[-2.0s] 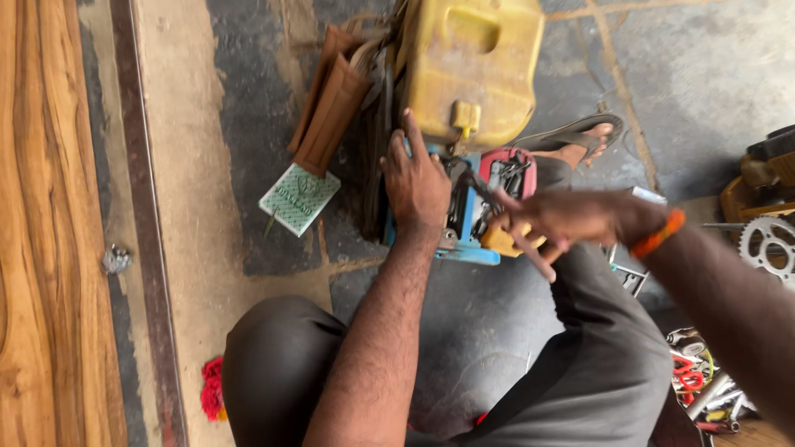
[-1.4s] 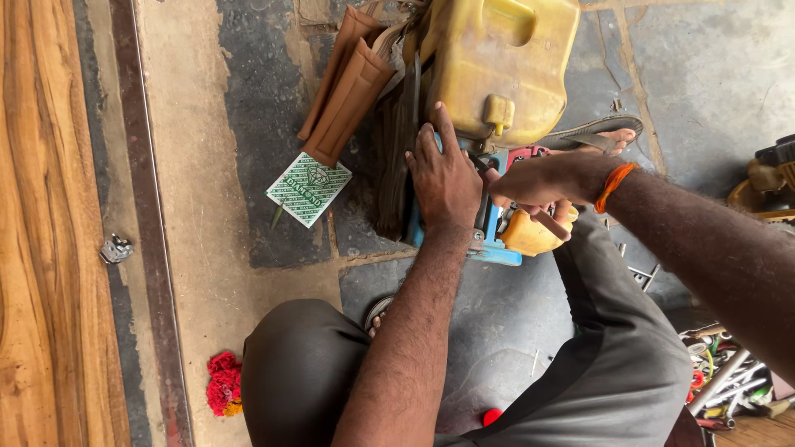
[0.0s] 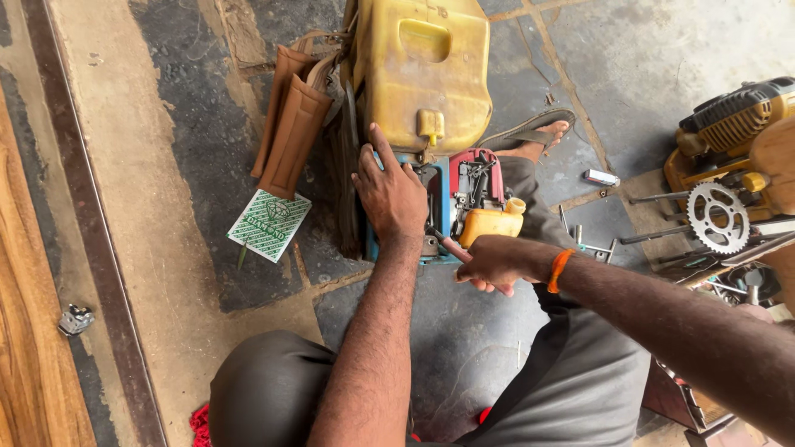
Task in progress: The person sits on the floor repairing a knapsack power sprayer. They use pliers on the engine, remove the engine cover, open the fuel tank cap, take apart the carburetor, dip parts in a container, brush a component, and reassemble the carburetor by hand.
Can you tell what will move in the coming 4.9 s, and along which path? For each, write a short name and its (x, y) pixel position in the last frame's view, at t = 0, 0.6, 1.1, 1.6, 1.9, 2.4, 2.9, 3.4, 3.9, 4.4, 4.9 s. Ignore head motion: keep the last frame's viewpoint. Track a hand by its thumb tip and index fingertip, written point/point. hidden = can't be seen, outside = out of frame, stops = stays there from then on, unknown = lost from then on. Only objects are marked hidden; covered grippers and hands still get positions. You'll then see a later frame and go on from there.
pink-handled pliers: (457, 252) (463, 219) (445, 218) (439, 212) (442, 219) (452, 183) (435, 212) (434, 215) (426, 244) (448, 227) (435, 221)
left hand: (406, 166)/(370, 126) (411, 165)/(376, 125) (386, 180)/(348, 137) (375, 179)/(335, 138) (378, 177)/(339, 135) (377, 179)/(336, 137) (381, 178)/(336, 136) (398, 177)/(342, 130) (382, 174)/(333, 133) (389, 181)/(339, 137) (383, 183)/(338, 138)
right hand: (455, 277)/(485, 289) (486, 212)/(440, 224) (473, 218)/(420, 201) (464, 218)/(433, 198) (461, 211)/(441, 208) (450, 178)/(448, 187) (444, 181)/(437, 187) (446, 191)/(450, 209) (431, 226)/(429, 242) (473, 227)/(410, 229) (459, 216)/(400, 207)

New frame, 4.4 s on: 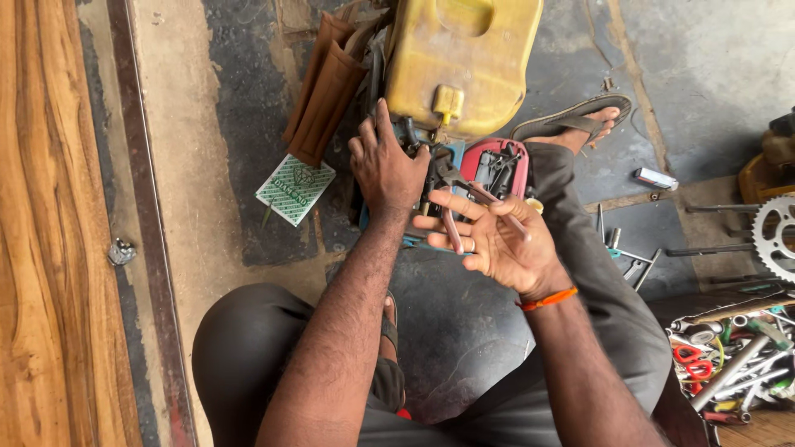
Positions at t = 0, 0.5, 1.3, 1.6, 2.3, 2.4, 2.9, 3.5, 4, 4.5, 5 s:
pink-handled pliers: (465, 199) (455, 192) (448, 207) (454, 219) (529, 269) (535, 285) (465, 308) (472, 307) stops
left hand: (424, 151)/(376, 100) (417, 152)/(376, 102) (423, 148)/(380, 100) (433, 149)/(383, 100) (424, 132)/(380, 103) (420, 135)/(379, 105) (412, 140)/(373, 105) (411, 143)/(374, 109) (411, 140)/(375, 107) (408, 142)/(372, 111) (394, 147)/(362, 118)
right hand: (495, 204)/(431, 198) (485, 191)/(427, 177) (439, 210)/(442, 228) (436, 221)/(452, 232) (521, 291)/(499, 257) (515, 314)/(503, 288) (472, 329)/(472, 306) (475, 140)/(428, 171) (473, 152)/(447, 170) (551, 211)/(533, 212) (529, 216)/(488, 215)

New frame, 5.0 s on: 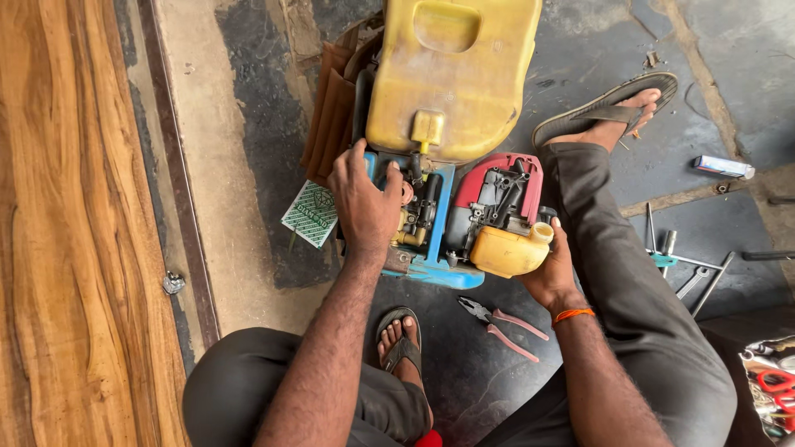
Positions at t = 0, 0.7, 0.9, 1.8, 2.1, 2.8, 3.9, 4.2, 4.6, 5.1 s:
pink-handled pliers: (499, 325) (499, 325) (499, 325) (499, 325) (499, 325) (499, 325) (514, 326) (564, 290) (597, 298) (597, 298)
yellow knapsack power sprayer: (443, 134) (407, 127) (415, 131) (399, 122) (400, 119) (391, 118) (414, 124) (419, 123) (401, 111) (382, 99)
left hand: (393, 167)/(359, 142) (311, 152)/(312, 176) (311, 160)/(318, 178) (334, 192)/(353, 225) (338, 196)/(366, 230) (349, 212)/(358, 216) (405, 231)/(426, 233) (407, 231)/(427, 237) (420, 209)/(403, 210) (456, 214)/(458, 205)
right hand: (558, 221)/(513, 221) (557, 214)/(524, 208) (559, 220)/(555, 219) (442, 184)/(499, 149) (434, 183)/(487, 139) (472, 236)/(512, 205) (504, 335)/(513, 298) (558, 306)/(573, 284) (646, 347)/(677, 326) outside

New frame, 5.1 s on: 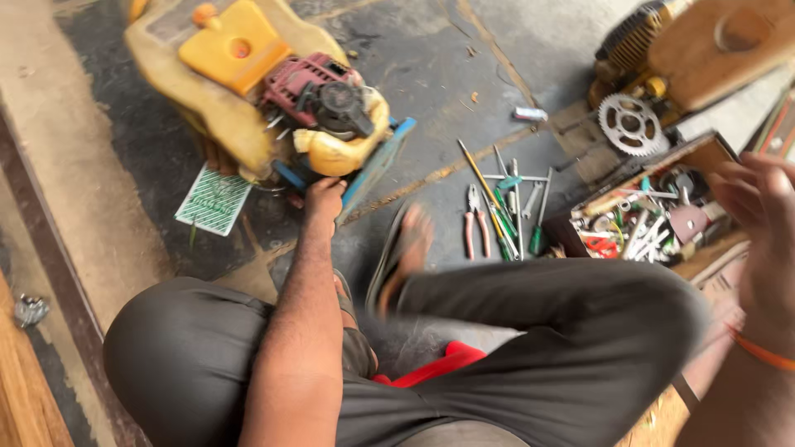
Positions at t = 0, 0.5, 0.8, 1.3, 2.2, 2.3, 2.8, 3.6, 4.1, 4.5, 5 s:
yellow knapsack power sprayer: (263, 84) (262, 93) (254, 100) (259, 99) (265, 76) stops
steel T-handle socket wrench: (518, 217) (518, 217) (518, 217) (522, 231) (431, 228) (421, 233) (406, 253) (398, 255) (392, 250) (388, 238) (423, 250)
left hand: (351, 171)/(351, 167) (348, 188)/(349, 184) (344, 204)/(342, 201) (341, 199)/(323, 198) (360, 178)/(313, 179) (351, 179)/(298, 173) (364, 213)/(381, 219) (378, 221)/(369, 215) (364, 216)/(368, 213) (364, 203)/(366, 200) (358, 198)/(367, 200)
right hand: (770, 186)/(748, 171) (548, 146)/(550, 170) (522, 229)/(531, 231) (520, 212)/(527, 213) (442, 244)/(442, 241) (439, 255)/(438, 258) (425, 274)/(420, 288) (416, 266)/(406, 286) (410, 261)/(404, 284) (403, 251)/(408, 264) (465, 250)/(518, 232)

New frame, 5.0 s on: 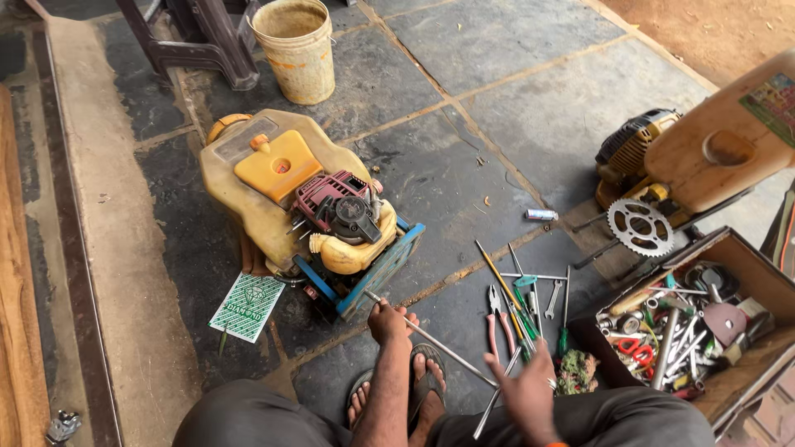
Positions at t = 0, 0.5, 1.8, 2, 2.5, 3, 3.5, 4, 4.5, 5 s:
steel T-handle socket wrench: (447, 350) (444, 360) (434, 376) (437, 373) (448, 369) (446, 368) (447, 367) (425, 339) (475, 337) (490, 318)
left hand: (382, 300)/(391, 300) (426, 318)/(417, 304) (371, 305)/(401, 302) (405, 304)/(418, 323) (401, 309)/(424, 315) (386, 303)/(411, 303) (382, 292)/(394, 286) (382, 280)/(390, 277) (372, 315)/(380, 321) (417, 282)/(429, 296)
right hand: (490, 356)/(543, 336) (498, 401)/(482, 374) (495, 422)/(488, 380) outside/(464, 417) (508, 437)/(502, 415) (497, 443)/(494, 421) (541, 392)/(534, 383) (461, 362)/(456, 366) (501, 351)/(507, 347) (502, 340)/(513, 324)

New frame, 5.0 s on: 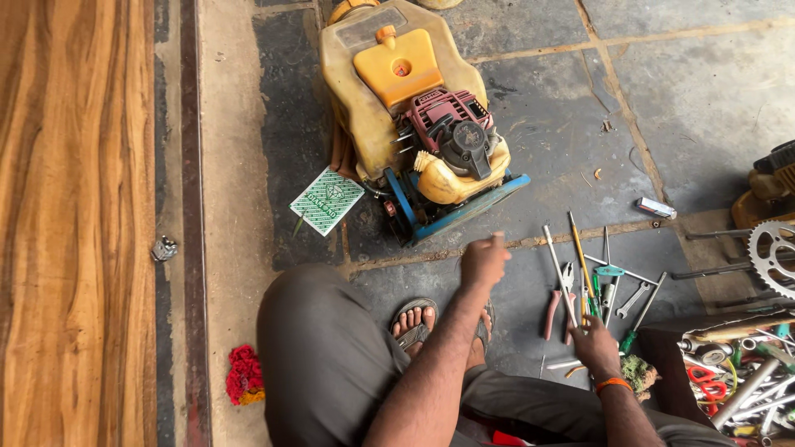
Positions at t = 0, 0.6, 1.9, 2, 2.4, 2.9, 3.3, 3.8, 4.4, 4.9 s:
yellow knapsack power sprayer: (415, 109) (411, 105) (523, 165) (514, 158) (507, 151) (508, 131) (541, 167) (558, 162) (556, 158) (553, 158)
steel T-handle socket wrench: (565, 293) hidden (583, 328) stops
left hand: (503, 231)/(509, 249) (399, 122)/(407, 135) (538, 100)/(458, 32) (529, 73)/(455, 11) (519, 75)/(444, 12) (506, 55)/outside (580, 184)/(524, 103) outside (587, 62)/(519, 91) outside
right hand: (566, 318)/(582, 307) (424, 151)/(446, 110) (515, 322)/(567, 286) (511, 321)/(562, 284) (514, 308)/(560, 271) (517, 287)/(566, 252) (511, 311)/(561, 276) (641, 171)/(736, 124) (693, 114)/(730, 82) (658, 135)/(785, 15)

